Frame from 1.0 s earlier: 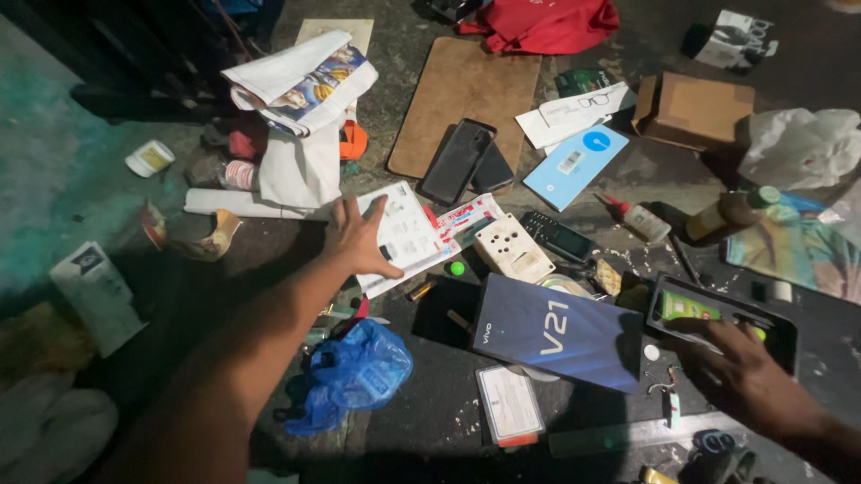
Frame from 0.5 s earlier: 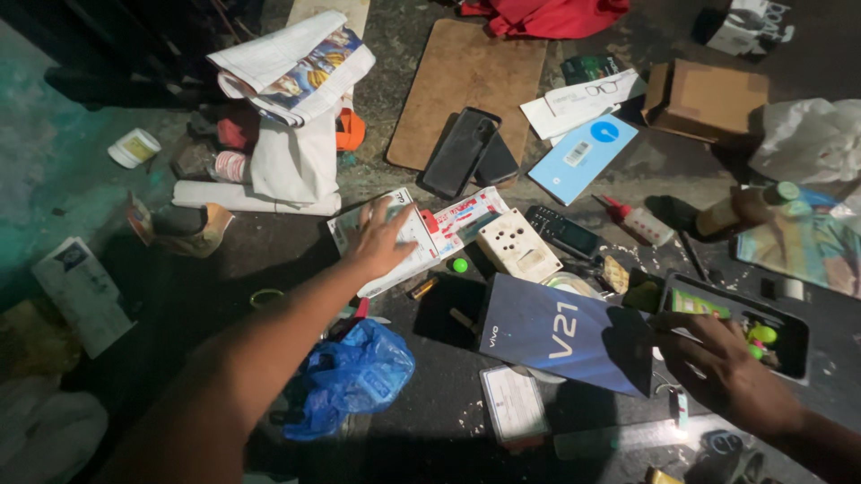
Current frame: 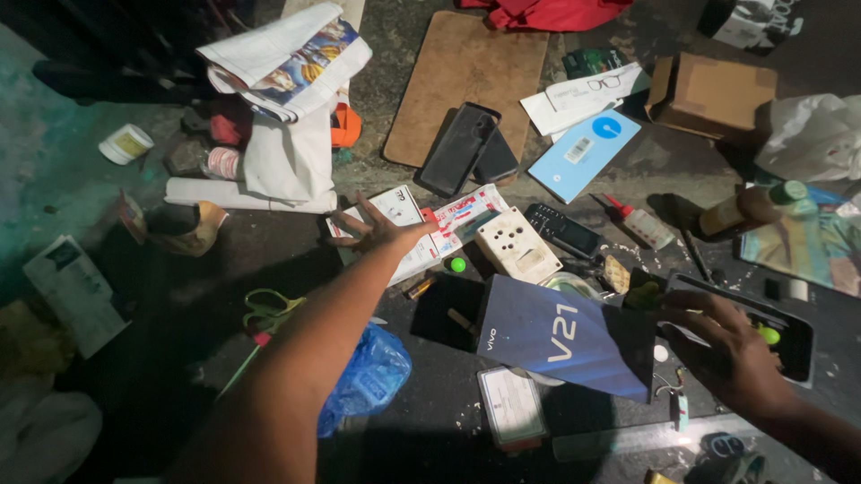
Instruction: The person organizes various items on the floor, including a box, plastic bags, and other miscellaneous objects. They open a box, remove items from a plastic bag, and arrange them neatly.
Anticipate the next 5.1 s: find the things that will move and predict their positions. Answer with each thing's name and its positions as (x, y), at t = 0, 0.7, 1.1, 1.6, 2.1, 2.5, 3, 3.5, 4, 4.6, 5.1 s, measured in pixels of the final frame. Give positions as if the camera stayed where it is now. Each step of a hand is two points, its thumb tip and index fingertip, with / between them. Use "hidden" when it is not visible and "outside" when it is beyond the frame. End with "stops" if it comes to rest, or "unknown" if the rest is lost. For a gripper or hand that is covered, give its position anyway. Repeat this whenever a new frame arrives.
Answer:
small green ball: (456, 265) (456, 271) (499, 246) (623, 261) (855, 354) hidden hidden hidden (768, 322) stops
left hand: (433, 228)/(364, 193) (446, 275)/(462, 267) (508, 240)/(516, 219) (535, 259)/(541, 234) (356, 294)/(377, 272) (374, 299)/(391, 280) (375, 296)/(391, 280) (371, 300)/(389, 284) (373, 303)/(386, 286) (378, 302)/(388, 288) (376, 314)/(388, 293)
right hand: (666, 339)/(659, 315) (673, 336)/(668, 314) (639, 320)/(629, 284) (629, 291)/(622, 259) (857, 371)/(852, 340) (830, 356)/(824, 325) (753, 372)/(743, 344) (797, 330)/(791, 314) (780, 365)/(783, 348) (795, 359)/(789, 349) (748, 364)/(744, 346)

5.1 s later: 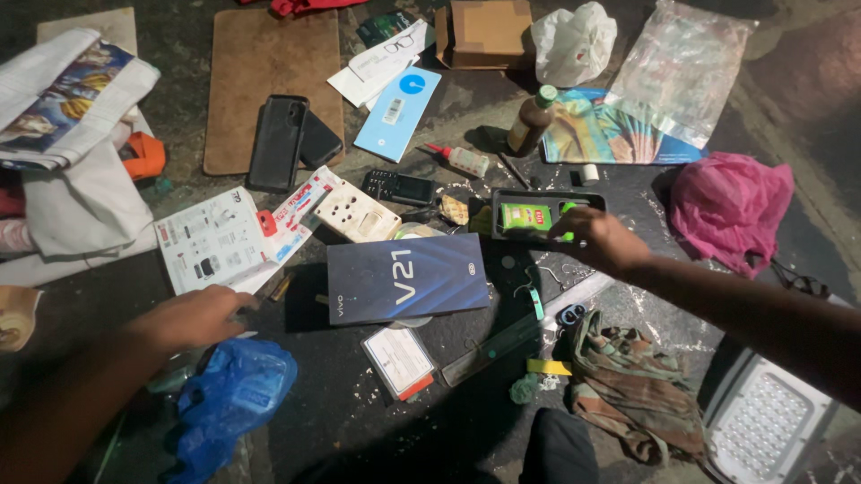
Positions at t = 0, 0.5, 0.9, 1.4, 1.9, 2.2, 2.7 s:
left hand: (240, 330)/(250, 305) (274, 330)/(283, 310) (280, 326)/(288, 304) (234, 292)/(230, 278) (206, 284)/(200, 288) (216, 282)/(170, 284) (351, 284)/(325, 293)
right hand: (558, 249)/(552, 236) (512, 311)/(492, 297) (521, 312)/(529, 315) (582, 229)/(574, 204) (536, 233)/(533, 214) (530, 247)/(523, 239) (471, 289)/(470, 293)

